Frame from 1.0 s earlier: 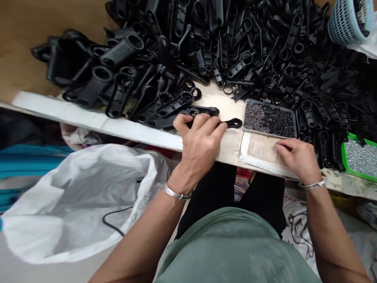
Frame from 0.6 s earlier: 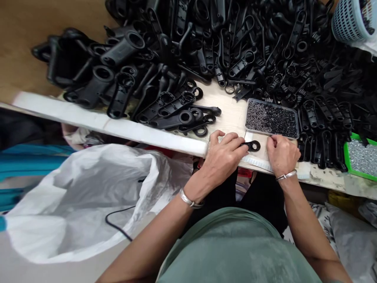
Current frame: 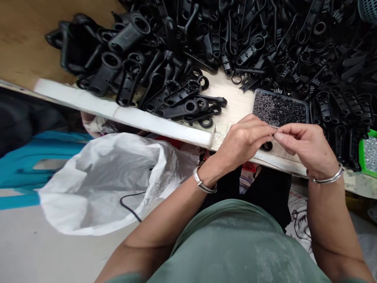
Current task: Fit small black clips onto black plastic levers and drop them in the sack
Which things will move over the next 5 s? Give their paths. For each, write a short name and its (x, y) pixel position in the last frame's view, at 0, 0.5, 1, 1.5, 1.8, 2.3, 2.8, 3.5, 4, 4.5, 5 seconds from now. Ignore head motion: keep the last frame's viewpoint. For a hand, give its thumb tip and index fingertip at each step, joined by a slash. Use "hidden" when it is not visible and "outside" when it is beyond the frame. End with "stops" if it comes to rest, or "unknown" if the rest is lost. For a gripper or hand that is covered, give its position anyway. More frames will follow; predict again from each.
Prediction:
small black clip: hidden hidden hidden (289, 121) (292, 118) (276, 137) (278, 137) (276, 142) (273, 143) (281, 145) (271, 145)
left hand: (275, 137)/(280, 136) (255, 135)/(257, 135) (254, 134)/(258, 135) (254, 134)/(258, 133) (255, 132)/(258, 131) (274, 142)/(281, 139) (275, 145)/(280, 142) (272, 145)/(277, 144) (273, 146)/(276, 148) (263, 147)/(268, 138) (253, 146)/(261, 144)
right hand: (273, 136)/(272, 142) (292, 121)/(290, 118) (296, 118)/(291, 115) (291, 121)/(288, 121) (292, 120)/(290, 119) (275, 137)/(273, 138) (278, 134)/(274, 136) (276, 144)/(276, 142) (274, 147)/(272, 141) (282, 144)/(281, 142) (272, 146)/(271, 144)

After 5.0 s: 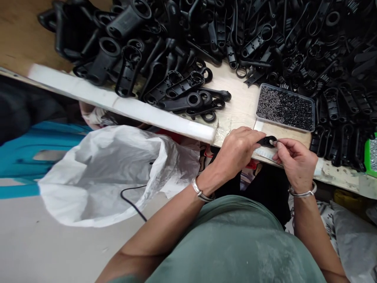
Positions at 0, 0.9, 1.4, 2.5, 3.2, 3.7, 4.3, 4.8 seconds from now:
small black clip: (275, 142) (282, 149) (281, 149) (278, 147) (278, 147) (276, 147) (275, 146) hidden
left hand: (257, 143)/(265, 141) (266, 140)/(269, 143) (267, 139)/(269, 144) (270, 140)/(271, 147) (265, 148)/(272, 138) (261, 150)/(269, 145) (262, 150)/(269, 146) (265, 150)/(269, 149)
right hand: (277, 144)/(275, 141) (285, 148)/(285, 147) (282, 149)/(280, 148) (279, 147)/(277, 147) (279, 148)/(277, 146) (278, 149)/(275, 150) (276, 150)/(271, 150) (276, 150)/(272, 154)

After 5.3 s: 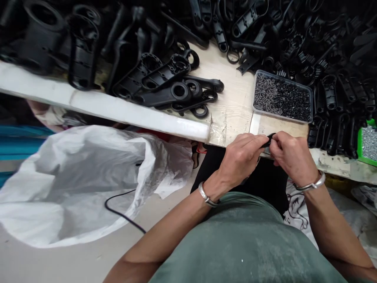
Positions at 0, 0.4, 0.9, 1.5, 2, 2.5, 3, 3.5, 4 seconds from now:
black plastic lever: (267, 141) (278, 142) (281, 148) outside (336, 144) stops
black plastic lever: (166, 72) (166, 72) (166, 72) (166, 72) (164, 83) (161, 79) (268, 134) (268, 138) (275, 139)
left hand: (261, 145)/(270, 143) (271, 147)/(278, 143) (275, 154)/(284, 151) (252, 142)/(265, 129) (189, 96)/(192, 93) (179, 91)/(187, 83) (282, 129)/(291, 125) (264, 146)/(274, 138) (271, 142)/(278, 140)
right hand: (272, 145)/(270, 150) (282, 145)/(287, 130) (283, 145)/(292, 132) (365, 131)/(368, 111) unknown

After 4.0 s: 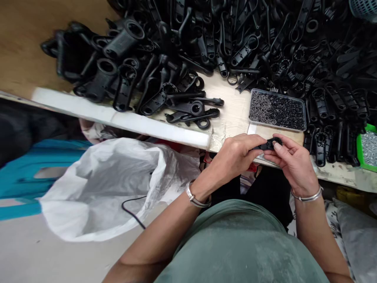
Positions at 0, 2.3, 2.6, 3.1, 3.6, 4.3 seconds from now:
black plastic lever: (266, 145) (259, 138) (259, 138) (259, 138) hidden hidden
small black clip: hidden (284, 111) (282, 119) (278, 130) (276, 136) (274, 138)
left hand: (262, 149)/(269, 146) (262, 109)/(266, 114) (271, 119)/(275, 118) (276, 132)/(279, 130) (273, 138)/(278, 136) (270, 138)/(274, 142)
right hand: (273, 144)/(273, 135) (282, 111)/(285, 111) (282, 120)/(282, 118) (279, 131)/(279, 128) (276, 137)/(278, 134) (278, 140)/(273, 138)

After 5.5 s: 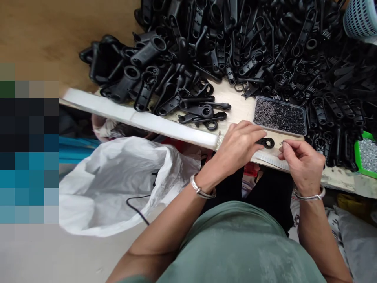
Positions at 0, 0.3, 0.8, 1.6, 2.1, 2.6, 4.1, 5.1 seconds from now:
black plastic lever: (260, 142) (261, 143) (262, 146) (262, 146) (261, 146) (264, 143) (268, 146) (333, 142)
small black clip: (282, 144) (279, 147) (272, 147) (271, 144) hidden hidden hidden hidden
left hand: (262, 145)/(266, 138) (255, 146)/(259, 144) (257, 149)/(260, 147) (257, 149)/(262, 145) (257, 148)/(260, 150) (259, 151)/(260, 151) (263, 157)/(266, 157) (209, 122)/(205, 119)
right hand: (283, 145)/(280, 143) (281, 148)/(278, 149) (274, 148)/(273, 149) (273, 147)/(271, 156) (274, 149)/(270, 150) (278, 147)/(286, 135) (279, 144)/(277, 142) (333, 134)/(335, 125)

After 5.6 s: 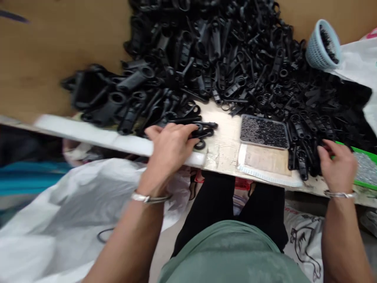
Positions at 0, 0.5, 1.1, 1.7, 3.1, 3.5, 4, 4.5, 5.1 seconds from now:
black plastic lever: (191, 133) (213, 136) (248, 157) stops
small black clip: hidden hidden hidden hidden hidden hidden hidden (265, 135) (257, 133)
left hand: (199, 135)/(199, 130) (207, 139)/(210, 142) (243, 163)/(243, 160) (243, 166)/(245, 169) (239, 168)/(242, 169) (238, 160)/(243, 161) (245, 137)/(246, 144) (253, 131)/(253, 137) (253, 129)/(256, 132)
right hand: (322, 148)/(322, 141) (279, 159)/(280, 150) (259, 156)/(258, 148) (255, 158)/(255, 149) (258, 159)/(258, 149) (265, 162)/(263, 159) (262, 135)/(260, 134) (265, 137)/(265, 135) (256, 132)/(258, 129)

